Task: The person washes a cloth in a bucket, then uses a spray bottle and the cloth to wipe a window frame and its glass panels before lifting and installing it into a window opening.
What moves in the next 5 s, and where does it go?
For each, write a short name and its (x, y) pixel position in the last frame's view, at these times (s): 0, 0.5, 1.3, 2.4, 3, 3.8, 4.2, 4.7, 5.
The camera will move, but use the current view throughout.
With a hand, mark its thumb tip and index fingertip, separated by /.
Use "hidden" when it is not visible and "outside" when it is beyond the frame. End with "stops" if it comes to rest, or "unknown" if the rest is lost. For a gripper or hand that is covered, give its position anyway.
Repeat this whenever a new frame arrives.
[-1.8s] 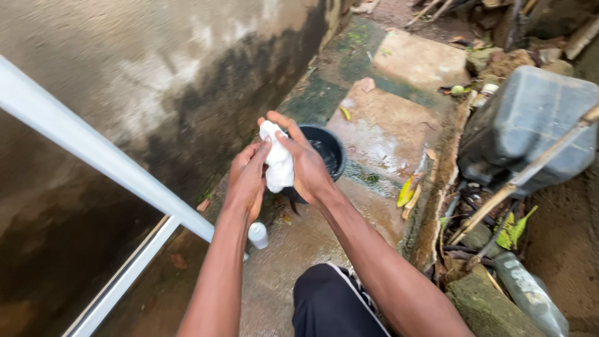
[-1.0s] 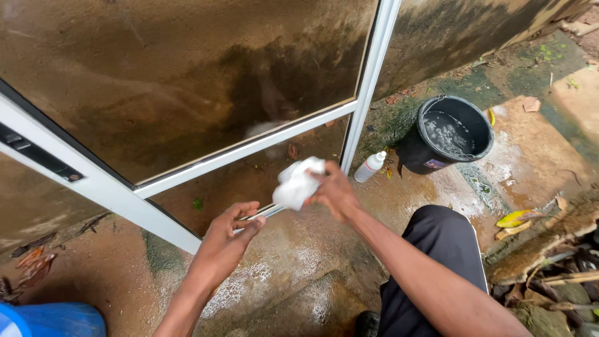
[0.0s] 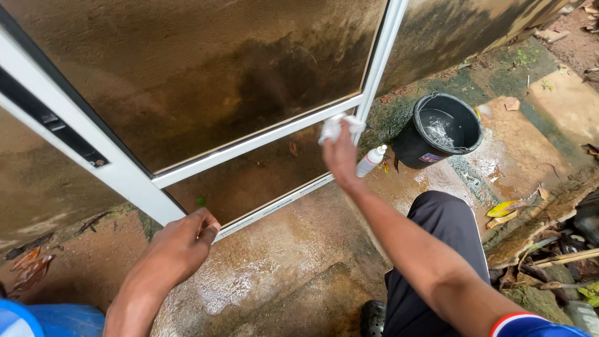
white cloth: (339, 128) (207, 196) (346, 157) (209, 237) (219, 181) (307, 160) (272, 174) (264, 165) (262, 164)
left hand: (214, 230)/(211, 230) (228, 225)/(229, 222) (200, 238)/(204, 232) (156, 259)/(160, 241) (155, 247)/(160, 236) (281, 192)/(258, 162) (268, 184)/(258, 175) (229, 179)/(219, 180) (217, 177)/(209, 186)
right hand: (328, 137)/(341, 119) (203, 200)/(187, 201) (341, 163)/(349, 151) (207, 238)/(214, 229) (229, 177)/(223, 170) (321, 136)/(301, 133) (299, 160)/(296, 156) (312, 138)/(311, 132) (309, 132)/(311, 127)

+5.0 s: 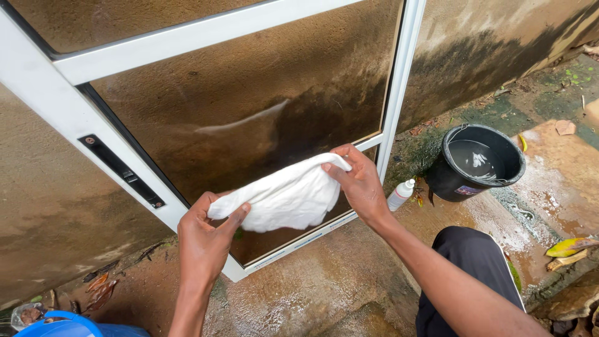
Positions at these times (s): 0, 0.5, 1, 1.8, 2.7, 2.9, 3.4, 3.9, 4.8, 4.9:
white cloth: (283, 195) (266, 222) (280, 212) (238, 187) (174, 220) (118, 168) (170, 223) (183, 232) (370, 134) (351, 149)
left hand: (244, 207)/(238, 214) (252, 210)/(262, 206) (233, 201)/(249, 213) (196, 207)/(203, 207) (97, 214)/(110, 200) (98, 213)/(118, 199) (107, 212)/(117, 200) (116, 203)/(129, 200) (237, 237)/(241, 243) (239, 236)/(242, 244)
right hand: (324, 166)/(326, 161) (294, 210)/(283, 191) (293, 208)/(284, 196) (239, 204)/(232, 190) (218, 223)/(163, 232) (176, 184)/(118, 180) (205, 227)/(167, 241) (220, 242)/(190, 237) (339, 153)/(371, 133) (318, 167)/(352, 145)

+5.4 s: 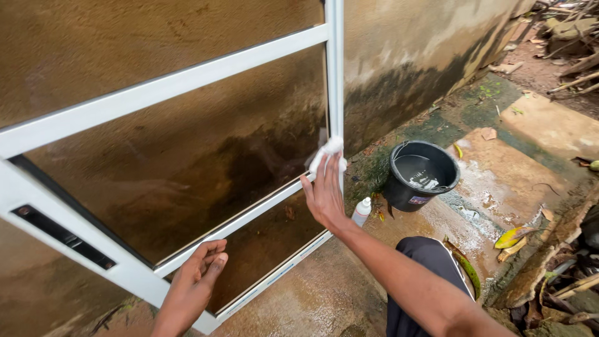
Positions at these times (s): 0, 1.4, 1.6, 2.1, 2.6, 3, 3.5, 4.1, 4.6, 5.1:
white cloth: (328, 154) (320, 22) (207, 51) outside outside (201, 69) (346, 43) (339, 92) (339, 207) (339, 164)
left hand: (224, 254)/(225, 248) (51, 226)/outside (38, 241)/outside outside outside (7, 263)/outside (71, 229)/outside (63, 246)/(32, 246) (56, 264)/(26, 258) (81, 261)/(52, 250)
right hand: (302, 176)/(327, 150) (322, 66)/(322, 19) (234, 91)/(202, 49) (43, 211)/outside (25, 199)/outside (224, 109)/(185, 72) (346, 77)/(349, 45) (347, 107)/(351, 82) (342, 211)/(348, 202) (337, 169)/(345, 163)

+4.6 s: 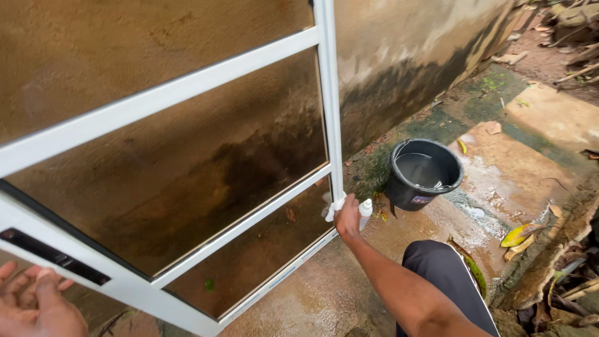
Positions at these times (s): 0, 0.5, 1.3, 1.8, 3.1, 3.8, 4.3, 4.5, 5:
white cloth: (336, 207) (334, 164) (135, 283) outside hidden outside outside outside outside
left hand: (45, 275)/(14, 271) (69, 273)/(39, 263) (46, 301)/(32, 269) outside unknown
right hand: (339, 211)/(344, 202) (332, 170)/(339, 163) (149, 293)/(129, 282) outside unknown

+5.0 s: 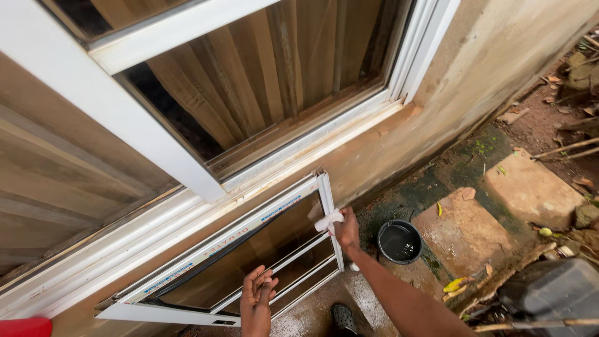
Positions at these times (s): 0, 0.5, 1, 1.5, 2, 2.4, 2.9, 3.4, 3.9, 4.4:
white cloth: (328, 221) (398, 282) (429, 238) (409, 239) stops
red plastic cup with a brush in it: (23, 329) (23, 329) (23, 329) (23, 329) (23, 329) outside outside (362, 295) (452, 275) (409, 277)
left hand: (266, 279)/(262, 268) (326, 309)/(324, 297) (323, 307)/(321, 296) outside outside outside outside (380, 316)/(362, 287) (453, 286)/(448, 254) (414, 283)/(409, 264)
right hand: (335, 222)/(337, 214) (408, 285)/(407, 282) (439, 249)/(440, 244) (325, 296)/(320, 297) (256, 328)/(253, 331) (262, 334)/outside (294, 331)/(284, 326) (398, 326)/(386, 295) (469, 284)/(466, 280) (416, 282)/(419, 281)

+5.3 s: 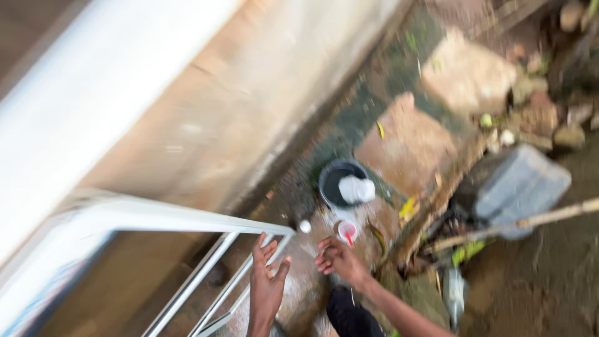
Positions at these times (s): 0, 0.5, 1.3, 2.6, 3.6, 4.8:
white-framed glass window panel: (178, 286) (178, 286) outside outside outside outside
left hand: (288, 261)/(262, 235) outside outside outside outside outside
right hand: (329, 256)/(321, 250) outside outside outside unknown

